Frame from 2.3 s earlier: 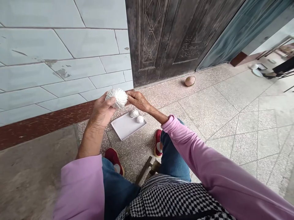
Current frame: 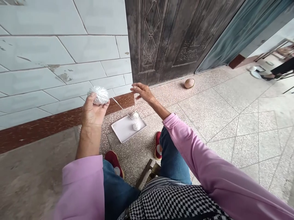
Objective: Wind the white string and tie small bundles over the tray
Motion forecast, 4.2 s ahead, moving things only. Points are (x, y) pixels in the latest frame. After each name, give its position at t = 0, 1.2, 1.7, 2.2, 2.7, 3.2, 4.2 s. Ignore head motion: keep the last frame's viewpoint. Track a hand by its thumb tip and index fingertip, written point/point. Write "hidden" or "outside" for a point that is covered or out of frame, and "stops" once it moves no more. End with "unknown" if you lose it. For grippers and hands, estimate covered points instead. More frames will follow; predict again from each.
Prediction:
large white string ball: (99, 95) (109, 101) (113, 102) (117, 104) (101, 99) (123, 107) (105, 101)
left hand: (98, 93)/(93, 96) (117, 101)/(109, 97) unknown
right hand: (127, 83)/(129, 86) (114, 106)/(119, 111) (113, 98)/(126, 101) (115, 93)/(123, 99) (110, 116)/(118, 118) (118, 90)/(128, 99) (112, 118)/(120, 120)

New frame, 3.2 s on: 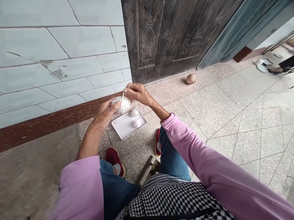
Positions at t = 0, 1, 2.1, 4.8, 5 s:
large white string ball: (121, 105) (103, 99) (46, 95) (10, 123) (72, 102)
left hand: (124, 102)/(122, 102) (111, 95)/(96, 92) (3, 81)/(48, 90) outside (60, 92)/(69, 97)
right hand: (116, 87)/(127, 96) (110, 116)/(119, 117) (125, 98)/(129, 101) (158, 97)/(157, 97) (135, 93)/(132, 92)

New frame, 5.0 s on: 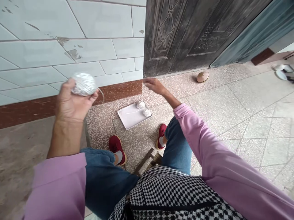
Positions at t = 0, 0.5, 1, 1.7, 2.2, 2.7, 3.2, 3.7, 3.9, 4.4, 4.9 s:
large white string ball: (83, 84) (113, 80) (116, 87) (133, 93) (133, 92) (128, 89) (117, 85) (132, 95) (134, 95) (122, 87) (125, 91)
left hand: (73, 73)/(80, 79) (111, 75)/(107, 76) (127, 89)/(112, 81) (135, 91)/(127, 87) (138, 98)/(131, 87) (131, 93)/(124, 85) (125, 88)/(112, 79) (136, 101)/(133, 90) (135, 99)/(132, 90) (127, 87)/(117, 81) (132, 95)/(128, 88)
right hand: (144, 84)/(140, 83) (117, 93)/(121, 98) (119, 85)/(127, 93) (122, 74)/(136, 85) (122, 69)/(137, 84) (121, 74)/(133, 84) (117, 95)/(124, 102) (125, 75)/(137, 87) (123, 77)/(135, 87) (127, 93)/(130, 98) (123, 82)/(133, 92)

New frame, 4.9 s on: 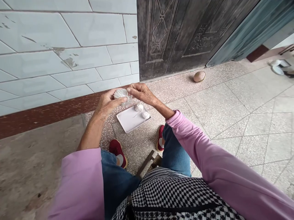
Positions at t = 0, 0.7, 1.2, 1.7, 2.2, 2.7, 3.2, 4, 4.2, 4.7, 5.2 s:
large white string ball: (122, 95) (127, 96) (113, 88) (127, 101) (127, 95) (113, 88) (126, 97) (121, 90) (114, 87) (122, 95) (130, 100)
left hand: (129, 98)/(125, 92) (128, 97)/(127, 89) (119, 88)/(108, 83) (132, 104)/(130, 98) (127, 99)/(128, 90) (119, 89)/(108, 82) (131, 100)/(128, 92) (121, 94)/(117, 86) (117, 90)/(108, 83) (127, 98)/(123, 90) (129, 103)/(130, 94)
right hand: (119, 86)/(130, 95) (120, 85)/(130, 91) (120, 97)/(123, 104) (121, 81)/(136, 89) (121, 87)/(131, 93) (120, 101)/(125, 106) (121, 80)/(136, 90) (123, 93)/(130, 97) (121, 100)/(127, 104) (121, 84)/(133, 93) (120, 84)/(135, 90)

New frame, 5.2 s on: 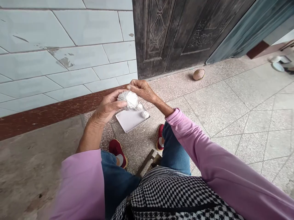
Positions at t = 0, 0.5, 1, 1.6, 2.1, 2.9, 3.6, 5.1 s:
large white string ball: (128, 100) (112, 88) (122, 97) (126, 98) (115, 88) (109, 89) (126, 98) (127, 100)
left hand: (127, 103)/(129, 94) (116, 91)/(105, 81) (126, 102)/(124, 90) (127, 103)/(125, 87) (113, 92)/(109, 84) (112, 88)/(107, 87) (130, 98)/(127, 94) (128, 96)/(127, 94)
right hand: (118, 84)/(133, 89) (118, 99)/(123, 104) (116, 84)/(131, 92) (116, 83)/(130, 90) (116, 98)/(115, 94) (116, 98)/(122, 102) (118, 78)/(129, 90) (119, 79)/(133, 88)

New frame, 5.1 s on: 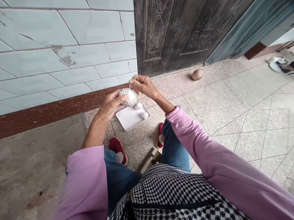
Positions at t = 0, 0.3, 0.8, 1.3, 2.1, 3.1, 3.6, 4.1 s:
large white string ball: (128, 97) (127, 95) (110, 85) (119, 93) (114, 86) (130, 100) (121, 91) (113, 90)
left hand: (129, 94)/(127, 92) (125, 93)/(125, 89) (112, 85)/(106, 83) (124, 92)/(117, 87) (114, 86)/(110, 85) (133, 99)/(132, 96) (123, 93)/(119, 85) (120, 88)/(111, 84)
right hand: (120, 76)/(134, 87) (120, 81)/(133, 88) (120, 97)/(125, 101) unknown

